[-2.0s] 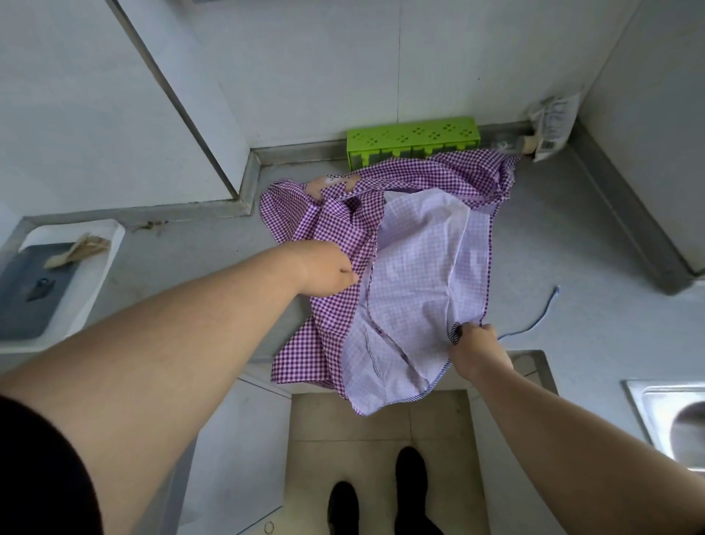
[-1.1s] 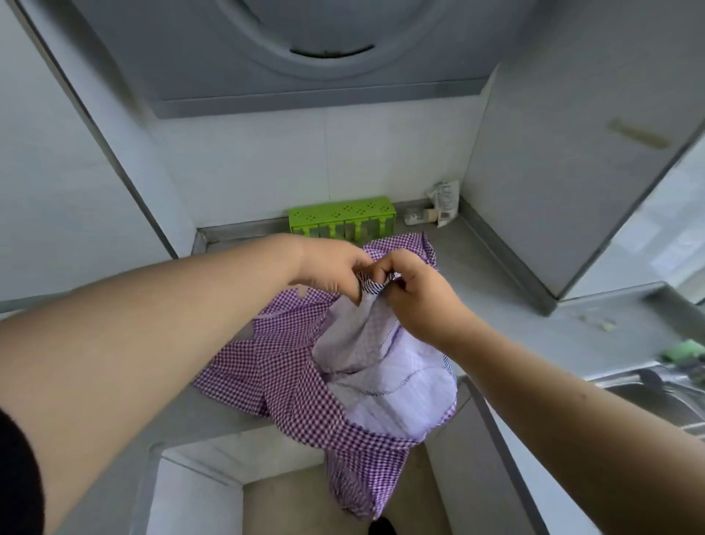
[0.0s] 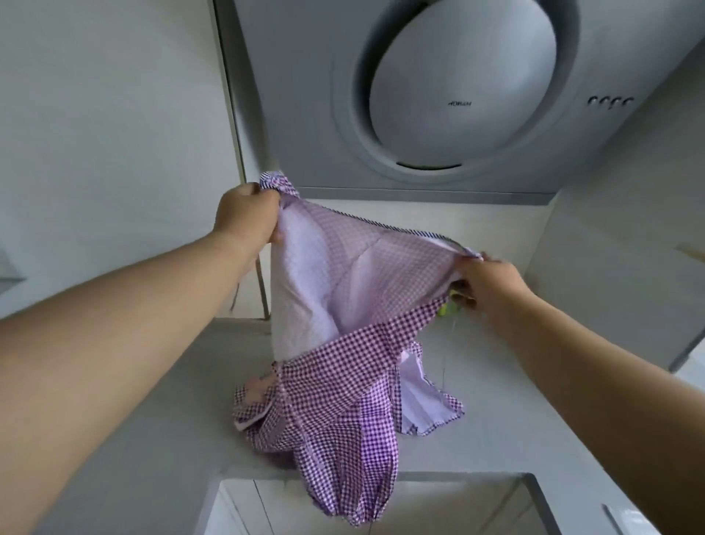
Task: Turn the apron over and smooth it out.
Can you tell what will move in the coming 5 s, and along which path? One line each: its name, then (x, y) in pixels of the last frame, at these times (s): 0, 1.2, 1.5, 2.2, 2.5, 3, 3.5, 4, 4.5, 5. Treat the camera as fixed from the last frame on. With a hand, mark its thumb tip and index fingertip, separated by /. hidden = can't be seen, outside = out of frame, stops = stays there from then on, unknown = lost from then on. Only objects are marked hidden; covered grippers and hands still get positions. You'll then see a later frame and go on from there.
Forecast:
purple gingham apron: (347, 353) (376, 380) (357, 389) (344, 382) (351, 394) (384, 391) (381, 425) (390, 414) (427, 404) (404, 401)
left hand: (272, 201)/(283, 202) (405, 257)/(388, 229) (358, 239)/(368, 242) (322, 245)/(324, 253) (338, 264)/(344, 268) (335, 316)/(303, 310) (366, 302)/(365, 317) (360, 326)/(379, 315) (364, 298)/(357, 310) (397, 309)/(386, 308)
right hand: (454, 268)/(453, 266) (368, 215)/(374, 223) (396, 237)/(375, 232) (427, 275)/(416, 287) (378, 304)/(389, 301) (495, 246)/(497, 256) (393, 344)/(402, 301) (423, 306)/(401, 300) (486, 307)/(458, 290) (403, 324)/(413, 269)

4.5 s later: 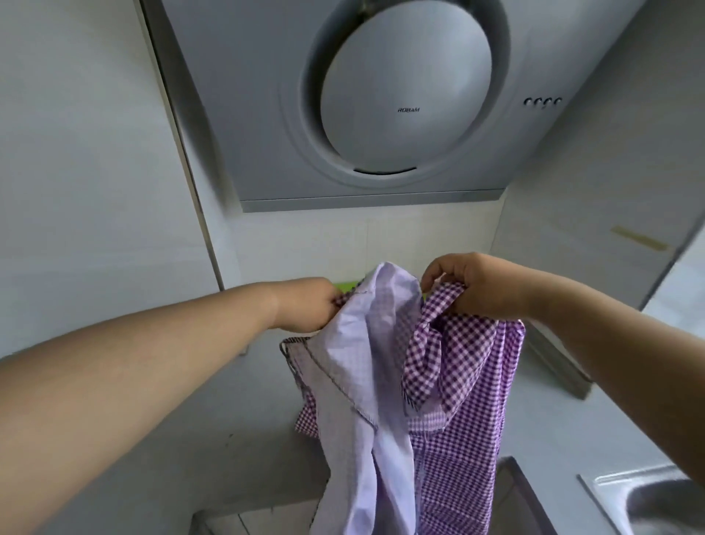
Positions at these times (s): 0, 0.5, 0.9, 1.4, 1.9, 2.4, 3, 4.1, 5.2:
purple gingham apron: (408, 408) (385, 409) (364, 413) (355, 402) (359, 418) (352, 406) (372, 424) outside (395, 516)
left hand: (335, 309)/(329, 322) (369, 316)/(358, 317) (347, 319)/(332, 308) (273, 242)/(264, 273) (355, 310)/(356, 310) (332, 293)/(324, 298) (338, 349)/(330, 321) outside (283, 370)/(275, 389)
right hand: (454, 305)/(426, 291) (376, 332)/(381, 275) (389, 332)/(390, 328) (429, 312)/(434, 325) (366, 332)/(364, 317) (430, 319)/(429, 339) (446, 337)/(432, 340) outside (485, 335)/(498, 353)

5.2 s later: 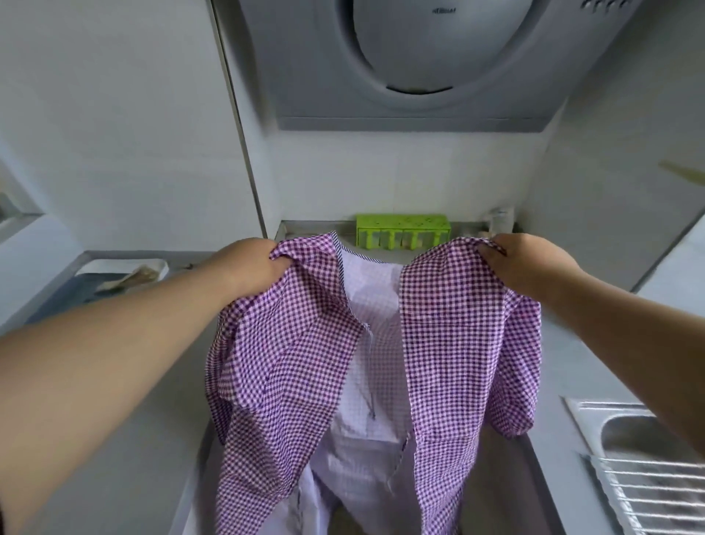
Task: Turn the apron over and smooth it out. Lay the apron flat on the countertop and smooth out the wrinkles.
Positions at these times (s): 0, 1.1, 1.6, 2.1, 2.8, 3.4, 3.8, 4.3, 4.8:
purple gingham apron: (374, 375) (385, 287) (370, 310) (356, 313) (348, 308) (349, 309) (357, 304) (360, 303) (374, 304)
left hand: (294, 252)/(288, 270) (320, 203)/(316, 223) (317, 236)/(315, 250) (301, 287)/(300, 282) (266, 308)/(261, 313) (291, 330)/(296, 302) (302, 332)/(290, 303) (303, 325)/(292, 297) (310, 310)/(295, 297)
right hand: (481, 243)/(492, 263) (445, 209)/(448, 213) (397, 308)/(403, 286) (361, 311)/(348, 294) (348, 318)/(353, 290) (350, 318)/(355, 287) (336, 326)/(356, 335) (366, 307)/(367, 319) (390, 321)/(391, 316)

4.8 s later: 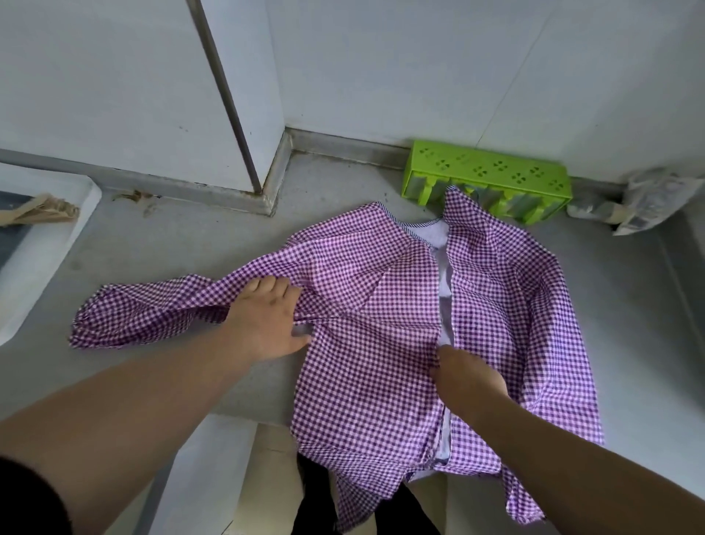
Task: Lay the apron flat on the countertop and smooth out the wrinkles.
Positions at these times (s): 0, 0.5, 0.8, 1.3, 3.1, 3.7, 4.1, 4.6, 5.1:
purple gingham apron: (419, 331) (413, 328) (412, 328) (419, 328) (427, 329) (428, 339) (434, 337) (434, 349) (430, 346)
left hand: (314, 329)/(293, 289) (323, 355)/(332, 361) (334, 364)/(343, 364) (322, 382)/(326, 373) (330, 422)/(330, 414) (317, 413)/(321, 413) (348, 430)/(343, 431) (343, 396)/(360, 403) (309, 416)/(298, 430)
right hand: (440, 364)/(440, 347) (412, 373)/(415, 328) (411, 375)/(414, 325) (419, 364)/(431, 317) (436, 376)/(443, 385) (438, 376)/(448, 380) (450, 350)/(453, 359) (460, 339)/(436, 352) (454, 363)/(448, 380)

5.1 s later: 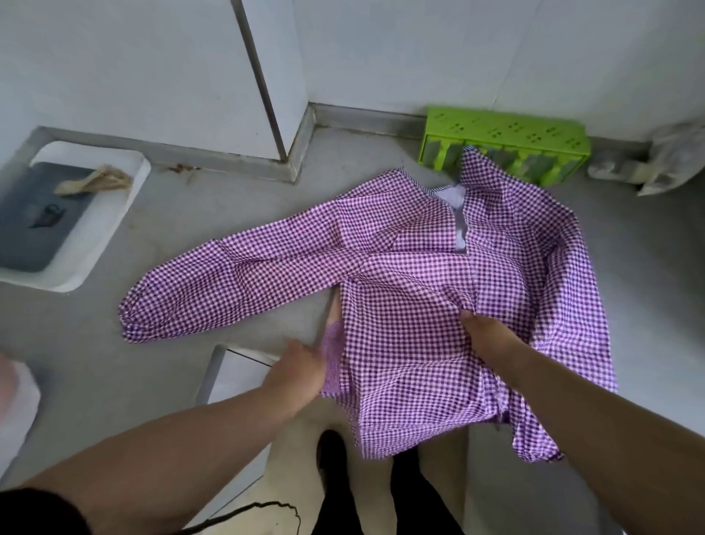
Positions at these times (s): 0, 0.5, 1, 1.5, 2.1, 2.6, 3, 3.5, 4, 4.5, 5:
purple gingham apron: (441, 292) (444, 286) (437, 289) (436, 294) (435, 287) (420, 282) (422, 280) (428, 283) (421, 288) (423, 269) (422, 287)
left hand: (328, 352)/(318, 365) (374, 361)/(370, 354) (350, 351)/(338, 344) (329, 348)/(329, 353) (277, 307)/(284, 295) (256, 256)/(247, 240) (376, 347)/(383, 300) (393, 346)/(404, 290) (393, 332)/(387, 273) (444, 319)/(433, 280) (455, 301)/(461, 255)
right hand: (463, 308)/(460, 329) (453, 313)/(457, 331) (453, 306)/(458, 329) (431, 330)/(437, 328) (436, 340)/(445, 337) (436, 348)/(446, 355) (460, 359)/(439, 355) (474, 388)/(446, 378) (455, 337)/(472, 290) (543, 306)/(571, 287) (567, 353)/(583, 345)

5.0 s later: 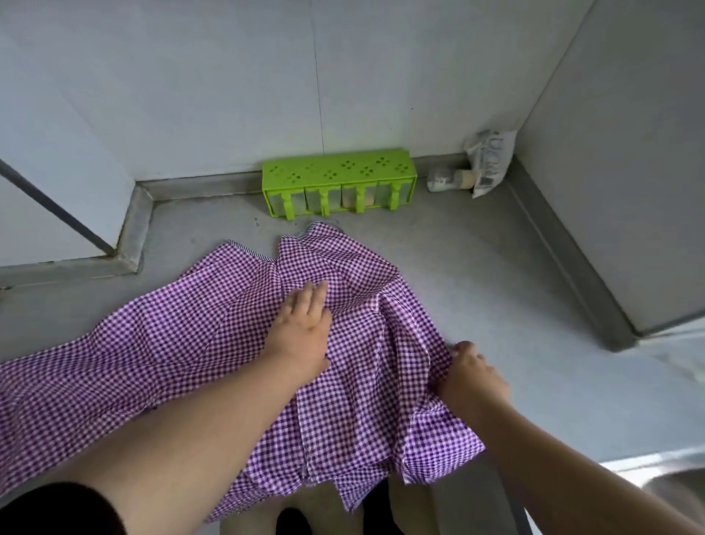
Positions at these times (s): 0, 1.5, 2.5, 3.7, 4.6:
purple gingham apron: (292, 353) (309, 324) (280, 344) (267, 351) (275, 353)
left hand: (330, 356)/(326, 304) (366, 363)/(357, 309) (242, 347)/(238, 312) (144, 392)/(152, 399) (183, 456)/(164, 490)
right hand: (443, 374)/(457, 359) (447, 310)/(442, 300) (307, 355)/(308, 316) (258, 376)/(275, 318) (298, 380)/(276, 321)

